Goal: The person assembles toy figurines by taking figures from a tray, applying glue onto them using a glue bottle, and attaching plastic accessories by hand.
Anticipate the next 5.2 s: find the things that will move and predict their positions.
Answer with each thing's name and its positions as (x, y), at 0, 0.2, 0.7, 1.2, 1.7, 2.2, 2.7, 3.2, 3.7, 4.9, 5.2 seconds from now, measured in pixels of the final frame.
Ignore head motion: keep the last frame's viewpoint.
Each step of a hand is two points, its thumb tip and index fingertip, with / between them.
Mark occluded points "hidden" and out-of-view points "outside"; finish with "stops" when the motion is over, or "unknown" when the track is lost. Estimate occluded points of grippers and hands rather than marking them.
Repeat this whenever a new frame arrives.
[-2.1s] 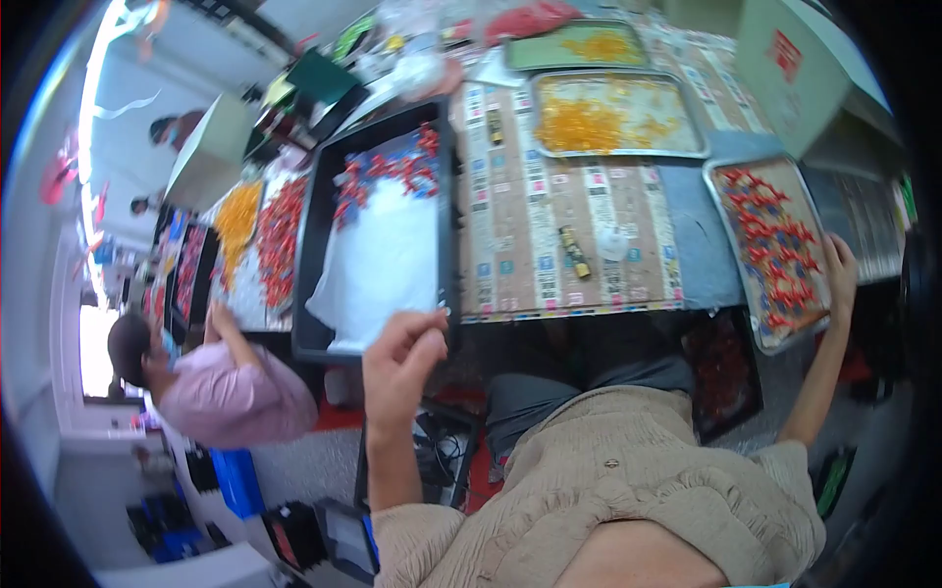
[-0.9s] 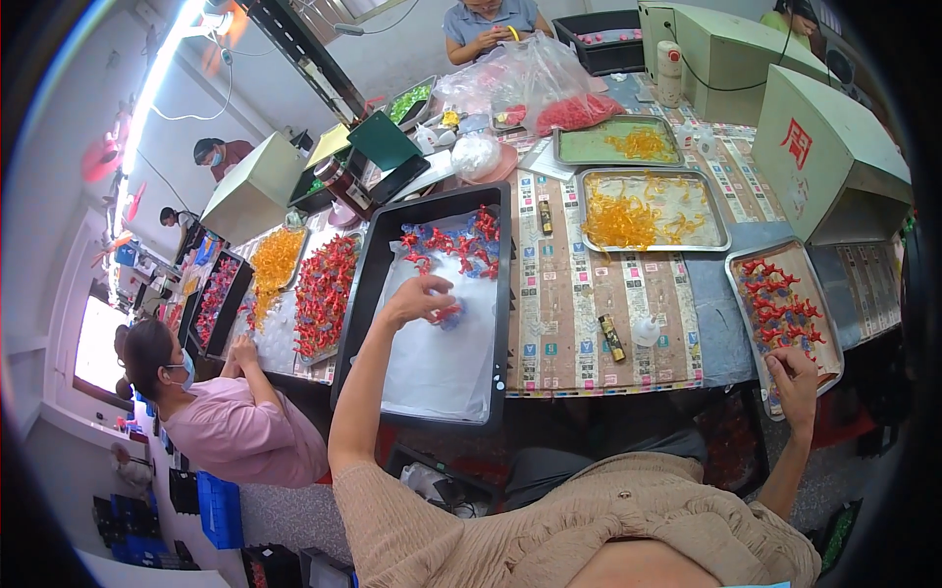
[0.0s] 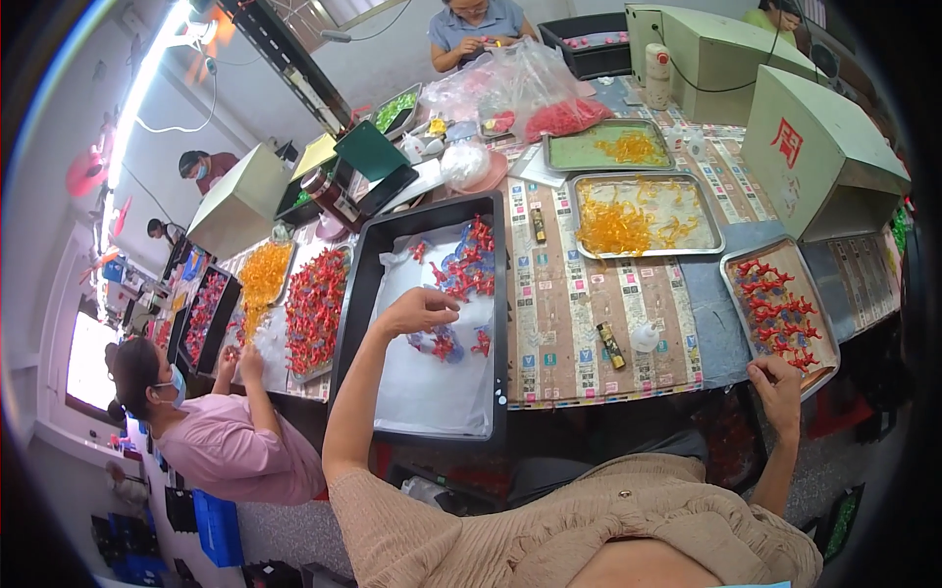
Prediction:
white glue bottle: (645, 337) (645, 337) (645, 337) (645, 337) (645, 337) (645, 337) (645, 337) (645, 337) (640, 335) (674, 403) (674, 404)
red figurine on blue base: hidden hidden hidden (433, 339) (604, 412) (636, 414) (621, 416) (603, 410) (582, 407) (594, 403) (593, 404)
left hand: (455, 316)/(455, 313) (422, 263)/(420, 249) (433, 284)/(443, 272) (441, 342)/(442, 322) (593, 402)/(601, 385) (616, 412)/(617, 391) (624, 424)/(625, 399) (608, 422)/(604, 397) (598, 420)/(586, 394) (609, 426)/(596, 401) (608, 426)/(594, 401)
right hand: (754, 369)/(756, 369) (753, 371)/(754, 371) (746, 395)/(747, 393) (694, 397)/(695, 392) (627, 405)/(622, 388) (644, 398)/(637, 391) (635, 395)/(634, 391) (623, 424)/(623, 405) (636, 354)/(647, 323) (661, 427)/(677, 392) (660, 427)/(675, 391)

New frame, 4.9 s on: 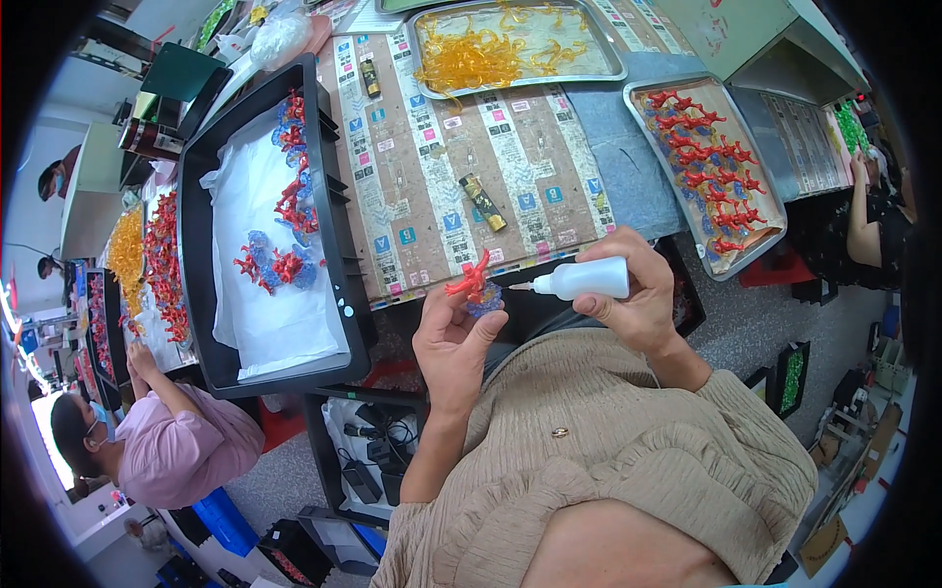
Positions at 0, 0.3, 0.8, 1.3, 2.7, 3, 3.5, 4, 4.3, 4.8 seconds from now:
white glue bottle: (584, 279) (583, 280) (583, 277) (587, 280) (579, 281) (579, 280) (562, 203) (529, 183) stops
left hand: (502, 311)/(477, 280) (500, 311)/(476, 280) (506, 313)/(483, 280) (501, 312)/(480, 280) (509, 314)/(481, 293) (509, 311)/(486, 291) (499, 316)/(483, 291) (477, 314)/(475, 290) (482, 311)/(484, 288) unknown
right hand: (571, 312)/(586, 260) (570, 313)/(583, 259) (568, 307)/(582, 259) (571, 311)/(586, 262) (562, 308)/(580, 260) (560, 306)/(578, 259) (549, 219)/(565, 191) (536, 206)/(536, 162) (559, 76)/(549, 69) (532, 59)/(531, 56)

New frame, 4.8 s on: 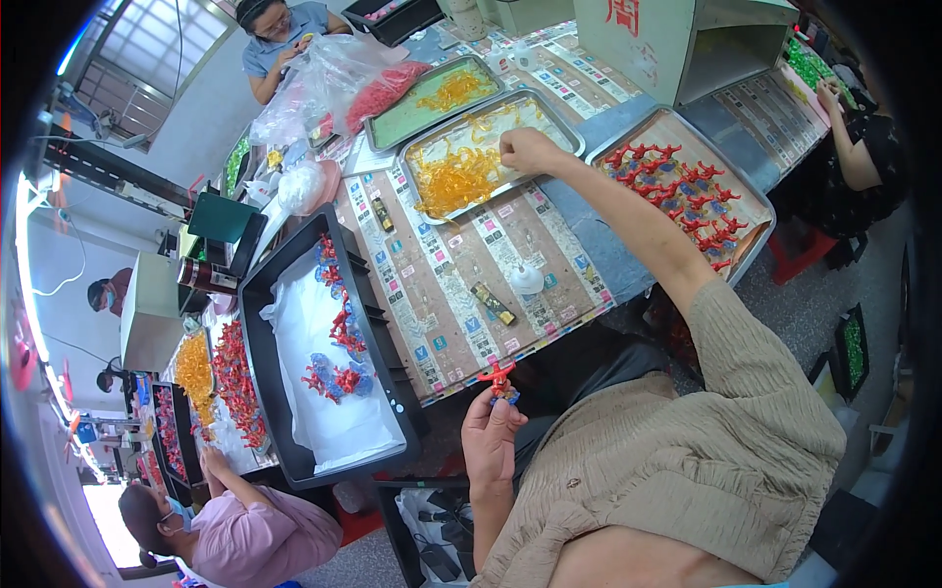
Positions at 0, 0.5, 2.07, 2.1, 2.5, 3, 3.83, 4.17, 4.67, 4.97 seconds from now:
red figurine on blue base: (507, 368) (506, 365) (547, 366) (547, 366) (545, 368) (546, 367) (536, 357) (541, 343) (551, 335) (555, 334)
curly yellow plastic accessory: hidden (559, 247) (530, 370) (530, 370) (530, 380) (531, 383) (524, 365) (540, 354) (560, 339) (565, 337)
right hand: (507, 160)/(506, 157) (559, 246)/(554, 242) (566, 378)/(561, 366) (565, 378)/(560, 368) (565, 378)/(560, 368) (567, 379)/(560, 371) (556, 370)/(555, 361) (550, 354)/(554, 347) (563, 344)/(571, 342) (571, 341)/(577, 342)

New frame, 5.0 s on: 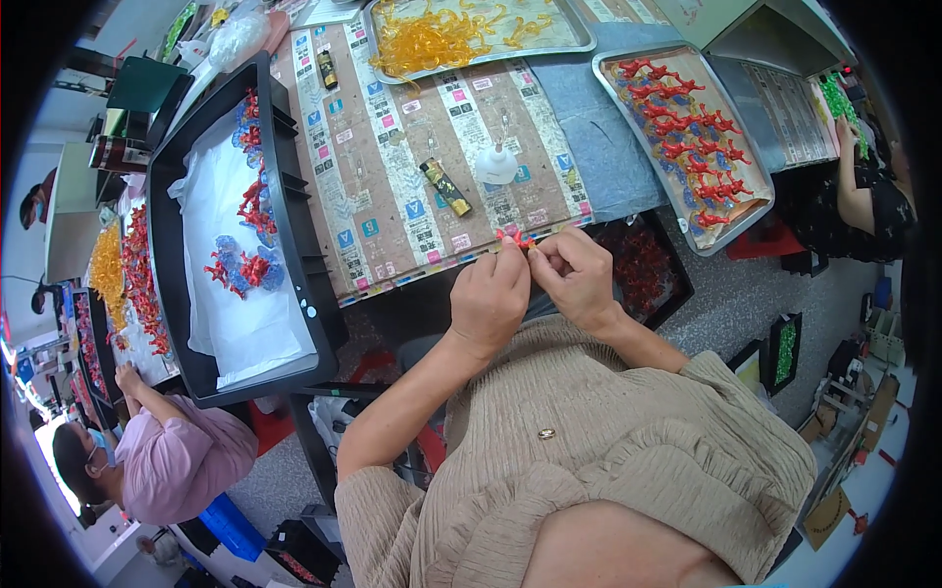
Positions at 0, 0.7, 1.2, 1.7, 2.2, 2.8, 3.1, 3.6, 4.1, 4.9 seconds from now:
red figurine on blue base: (515, 240) (516, 249) (523, 256) (529, 256) (512, 258) (573, 238) (729, 123) (736, 148) hidden hidden
red figurine on blue base: hidden hidden hidden hidden hidden hidden hidden hidden (224, 263) (380, 287)
curly yellow plastic accessory: (527, 245) hidden hidden (533, 275) (494, 258) (558, 232) hidden hidden hidden hidden
left hand: (518, 266)/(514, 248) (517, 273)/(513, 244) (522, 279)/(518, 249) (528, 278)/(526, 251) (514, 276)/(510, 255) (525, 282)/(525, 253) (470, 315)/(472, 284) (241, 350)/(240, 330) (248, 284)/(237, 255) (372, 305)/(385, 264)
right hand: (533, 253)/(541, 254) (526, 254)/(502, 255) (540, 258)/(508, 268) (546, 258)/(516, 270) (547, 256)/(540, 254) (601, 237)/(598, 225) (744, 138)/(743, 133) (752, 144)/(751, 142) (732, 152)/(731, 144) (493, 185)/(494, 139)

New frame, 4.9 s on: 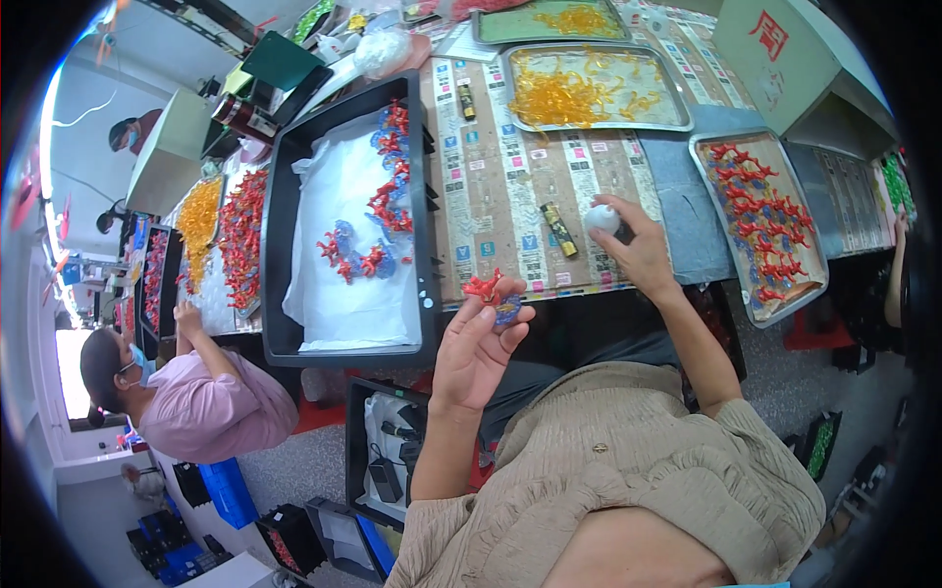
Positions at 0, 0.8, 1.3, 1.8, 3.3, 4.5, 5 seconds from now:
white glue bottle: (602, 220) (652, 301) (645, 303) (648, 304) (644, 309) (606, 220) (606, 220)
red figurine on blue base: (493, 295) (543, 305) (545, 306) (545, 306) (561, 314) (540, 308) (534, 319)
left hand: (484, 308)/(500, 278) (564, 329)/(546, 291) (566, 333)/(549, 298) (566, 332)/(553, 300) (579, 336)/(557, 315) (534, 324)/(542, 307) (529, 333)/(536, 317)
right hand: (596, 235)/(603, 195) (633, 328)/(653, 284) (627, 332)/(644, 288) (628, 334)/(647, 289) (621, 336)/(643, 293) (652, 175)/(644, 154) (620, 105)/(623, 103)

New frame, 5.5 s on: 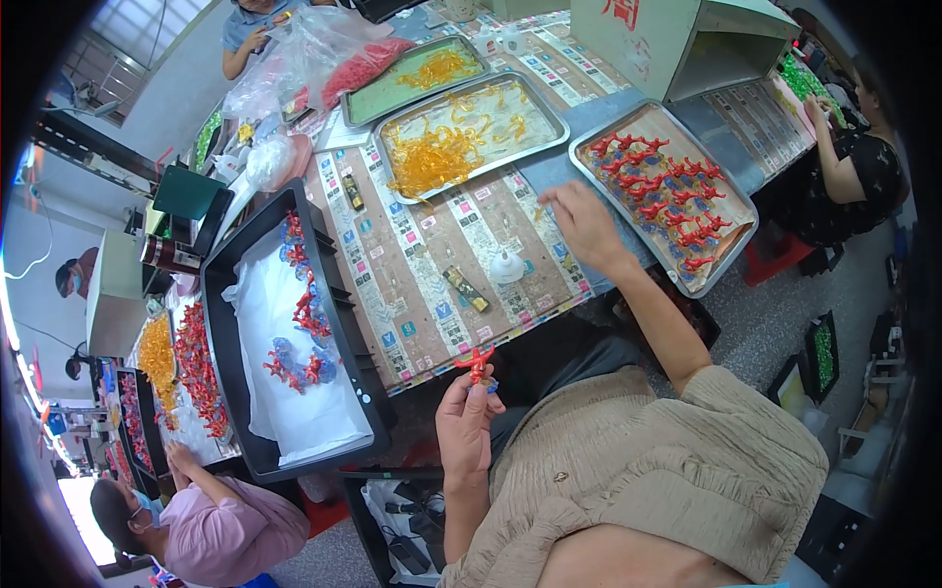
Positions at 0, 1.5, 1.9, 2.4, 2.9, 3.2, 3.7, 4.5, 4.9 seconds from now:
red figurine on blue base: (480, 367) (524, 363) (527, 362) (523, 358) (517, 338) (519, 327) (525, 327) (530, 327) (532, 327)
curly yellow plastic accessory: (540, 210) (512, 375) (514, 377) (508, 372) (516, 344) (527, 332) (534, 335) (538, 334) hidden
left hand: (478, 385)/(482, 367) (538, 389)/(530, 365) (542, 389)/(531, 360) (539, 380)/(532, 362) (524, 357)/(506, 338) (527, 345)/(512, 328) (529, 348)/(519, 324) (534, 349)/(527, 339) (536, 349)/(530, 337)
right hand: (557, 203)/(548, 199) (549, 374)/(541, 364) (547, 372)/(545, 362) (542, 375)/(542, 365) (528, 353)/(530, 342) (533, 339)/(537, 334) (537, 346)/(542, 339) (544, 341)/(552, 340) (549, 336)/(553, 340)

